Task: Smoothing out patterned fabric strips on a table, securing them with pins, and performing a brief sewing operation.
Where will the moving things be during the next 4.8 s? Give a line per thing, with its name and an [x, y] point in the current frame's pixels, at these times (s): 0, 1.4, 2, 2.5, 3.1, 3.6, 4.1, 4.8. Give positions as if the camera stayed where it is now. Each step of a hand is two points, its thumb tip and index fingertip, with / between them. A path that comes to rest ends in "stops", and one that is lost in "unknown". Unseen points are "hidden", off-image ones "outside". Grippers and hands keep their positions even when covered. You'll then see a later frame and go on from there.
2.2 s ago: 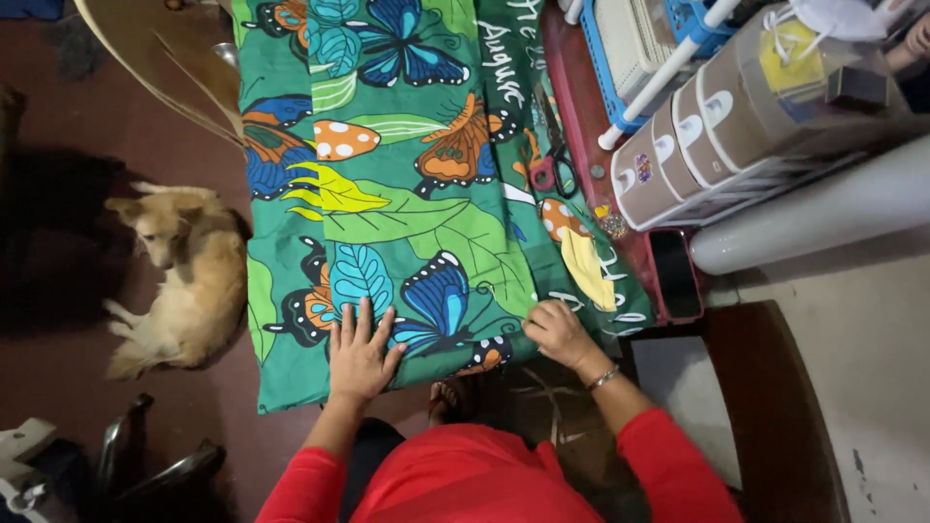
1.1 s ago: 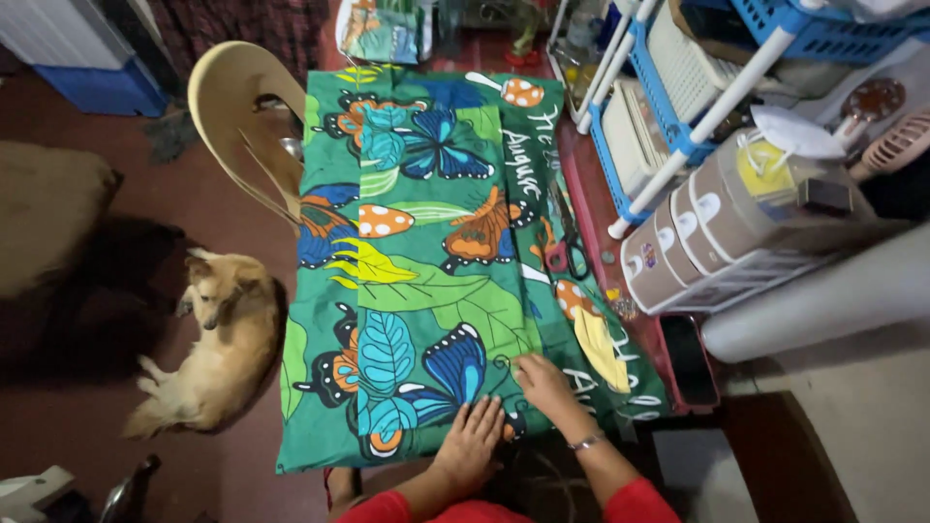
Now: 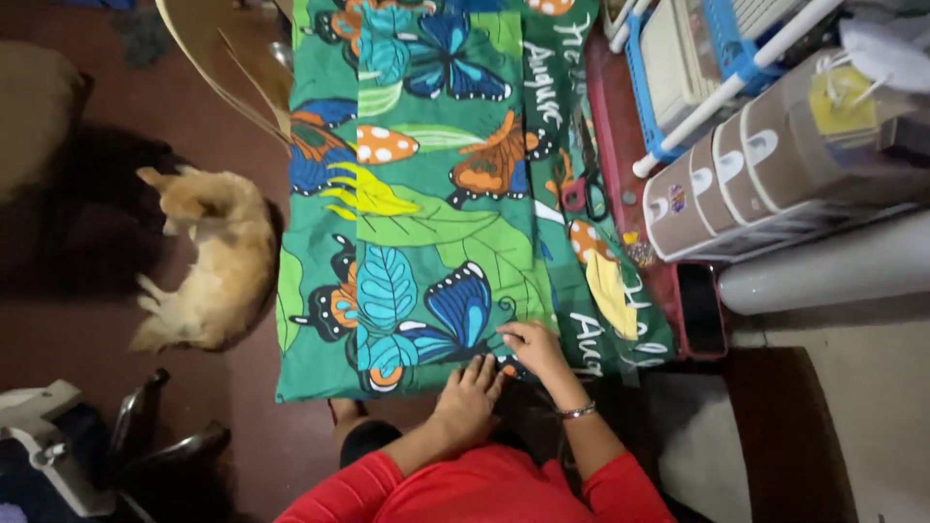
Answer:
left hand: [503, 420]/[504, 371] [495, 420]/[496, 376] [492, 421]/[494, 377] [493, 422]/[494, 377] [485, 410]/[486, 370] [487, 414]/[485, 372] [470, 408]/[471, 387] [389, 435]/[383, 434]
right hand: [505, 336]/[497, 328] [495, 341]/[495, 336] [491, 346]/[496, 346] [494, 352]/[503, 350] [495, 357]/[498, 355] [483, 359]/[489, 355] [510, 374]/[499, 354] [507, 385]/[496, 360]

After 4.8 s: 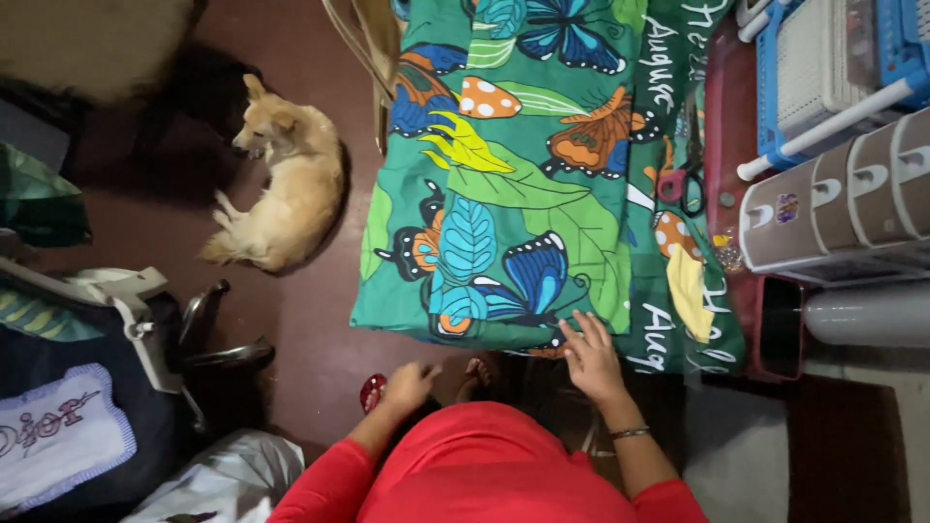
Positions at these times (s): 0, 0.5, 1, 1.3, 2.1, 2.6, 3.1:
large green butterfly-print fabric: [545, 145] [514, 154] [513, 164] [510, 136] [529, 123] stops
folded butterfly-print fabric strip: [541, 150] [541, 150] [515, 141] [504, 133] stops
small yellow cloth: [689, 295] [689, 295] [689, 295] [689, 295] [699, 292] [739, 275] [759, 282]
left hand: [438, 371]/[430, 370] [352, 337]/[353, 329] [336, 312]/[330, 321] [281, 239]/[276, 236] [481, 245]/[497, 222] [482, 237]/[494, 210] [469, 225]/[456, 187]
right hand: [564, 349]/[558, 322] [464, 384]/[481, 367] [521, 370]/[525, 354] [601, 383]/[617, 381] [731, 318]/[736, 310] [747, 293]/[770, 265] [717, 213]/[720, 189]

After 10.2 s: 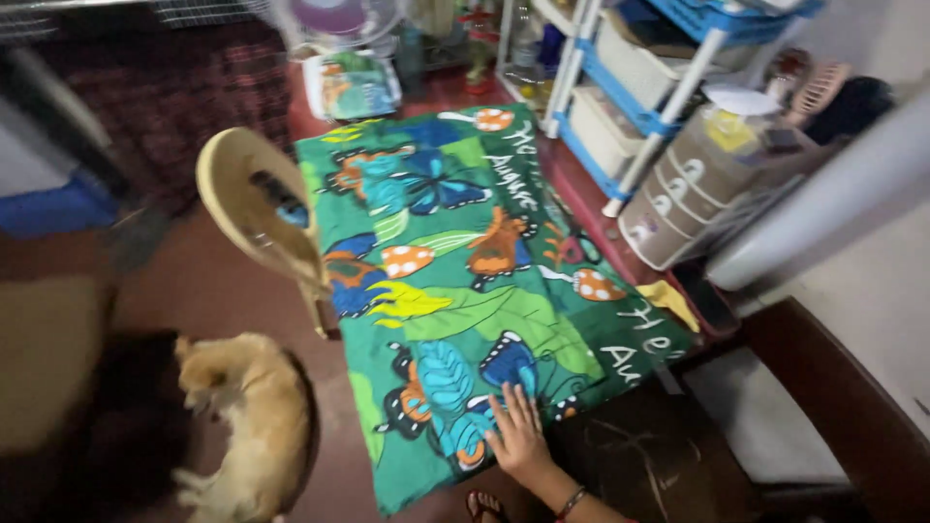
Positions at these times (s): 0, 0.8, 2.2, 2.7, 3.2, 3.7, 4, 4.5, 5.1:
folded butterfly-print fabric strip: [458, 269] [458, 269] [458, 269] [458, 269] [458, 271] [451, 266] [445, 259] [437, 259] [458, 244]
right hand: [484, 430]/[487, 394] [435, 381]/[461, 353] [472, 329]/[507, 330] [497, 269]/[506, 265] [510, 230]/[516, 227] [509, 248]/[511, 249] [525, 245]/[525, 250] [500, 268]/[501, 267] [538, 233]/[540, 237]

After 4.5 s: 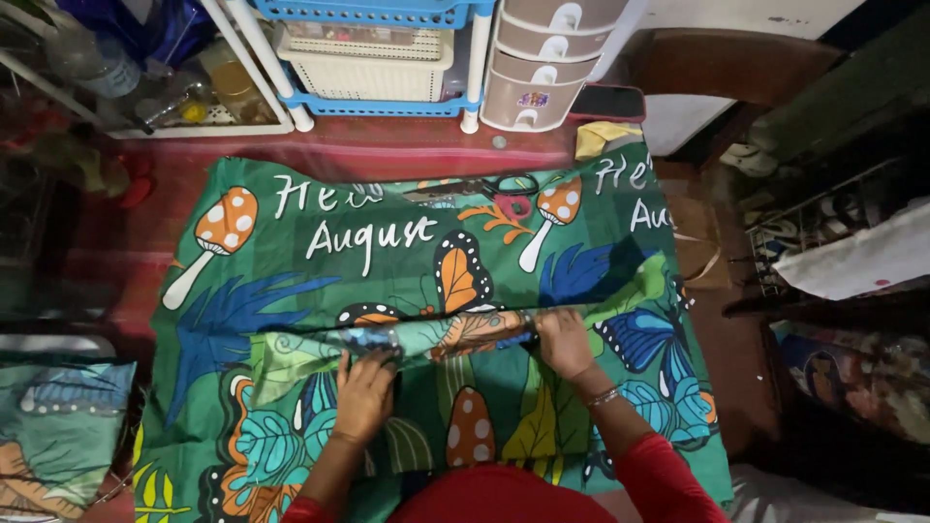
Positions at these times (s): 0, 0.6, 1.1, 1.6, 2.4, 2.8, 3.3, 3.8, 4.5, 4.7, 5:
large green butterfly-print fabric: [436, 305] [436, 305] [436, 305] [436, 305] [436, 305] [436, 305] [432, 320] [431, 325] [440, 332] stops
folded butterfly-print fabric strip: [465, 392] [467, 362] [466, 361] [467, 360] [466, 354] [466, 354] [466, 354] [466, 354] [465, 365] stops
scissors with pink and black handles: [491, 189] [491, 189] [491, 189] [491, 189] [491, 189] [476, 189] [495, 185] [519, 207] [535, 208] stops
left hand: [388, 378]/[398, 365] [382, 274]/[379, 268] [382, 266]/[380, 258] [427, 288]/[417, 256] [429, 289]/[418, 256] [428, 289]/[418, 256] [427, 287]/[415, 255] [427, 291]/[415, 257] [447, 304]/[456, 286] [455, 302]/[464, 280] [475, 299]/[471, 273]
right hand: [543, 326]/[537, 323] [527, 263]/[528, 262] [493, 310]/[493, 307] [498, 270]/[501, 261] [501, 230]/[501, 212] [489, 200]/[489, 178] [506, 197]/[510, 189] [527, 222]/[535, 205] [493, 296]/[481, 282] [493, 291]/[481, 277] [488, 266]/[478, 256]

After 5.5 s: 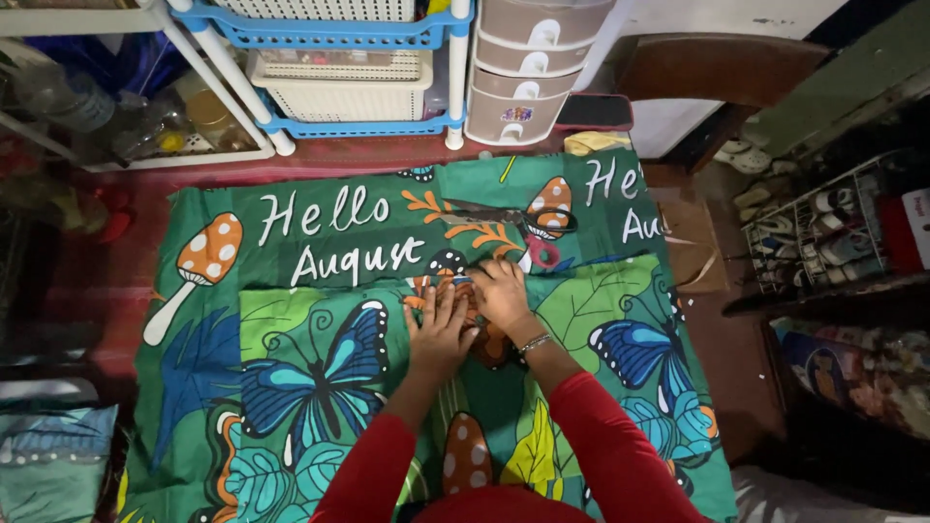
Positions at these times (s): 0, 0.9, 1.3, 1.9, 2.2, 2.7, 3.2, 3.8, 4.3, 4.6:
small folded patterned fabric piece: [52, 465] [52, 465] [52, 465] [31, 472] [31, 475] [74, 433] [336, 428] [191, 376] [321, 349] [401, 396]
left hand: [477, 329]/[467, 295] outside outside [129, 511]/[91, 508] [135, 502]/[109, 506] outside/[104, 497] [416, 440]/[397, 418] [120, 432]/[118, 425] [348, 427]/[356, 406] [453, 435]/[457, 413]
right hand: [472, 286]/[468, 272] [504, 431]/[509, 390] [513, 434]/[514, 396] [503, 435]/[508, 398] [512, 434]/[515, 396] [515, 445]/[517, 402] [519, 444]/[519, 401] [515, 448]/[518, 401] stops

